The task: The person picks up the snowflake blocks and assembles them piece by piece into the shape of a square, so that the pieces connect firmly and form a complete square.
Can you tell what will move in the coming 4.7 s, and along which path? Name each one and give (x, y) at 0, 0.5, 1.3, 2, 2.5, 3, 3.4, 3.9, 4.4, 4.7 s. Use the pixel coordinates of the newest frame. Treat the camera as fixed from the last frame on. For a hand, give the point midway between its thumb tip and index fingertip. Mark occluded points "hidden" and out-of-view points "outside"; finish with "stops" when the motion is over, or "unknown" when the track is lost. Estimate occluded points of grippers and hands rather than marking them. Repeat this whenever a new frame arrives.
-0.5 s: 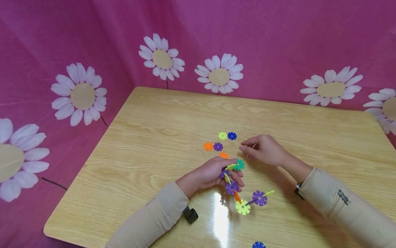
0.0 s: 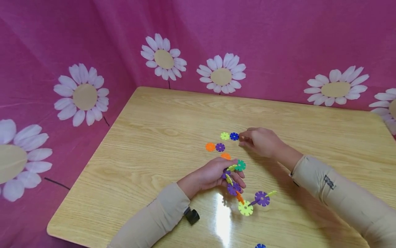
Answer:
blue snowflake block: (235, 136) (234, 136) (234, 138) (242, 142) (246, 155) (249, 160) (250, 159) (250, 163) (248, 165) (249, 167)
right hand: (240, 141) (234, 136) (235, 139) (243, 140) (248, 152) (252, 158) (253, 158) (254, 161) (252, 165) (253, 166)

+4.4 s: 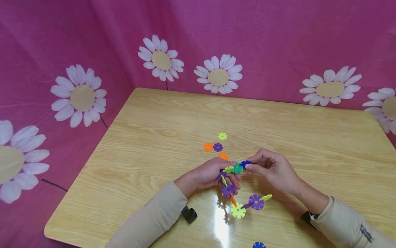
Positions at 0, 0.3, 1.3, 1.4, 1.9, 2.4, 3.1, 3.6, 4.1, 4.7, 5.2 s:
blue snowflake block: (259, 246) (259, 246) (259, 246) (259, 246) (258, 246) outside (270, 174) (257, 162) (254, 162) (251, 163) (249, 161)
right hand: (250, 164) (250, 165) (259, 223) (258, 231) (258, 241) (258, 242) (270, 173) (258, 159) (255, 157) (251, 159) (249, 156)

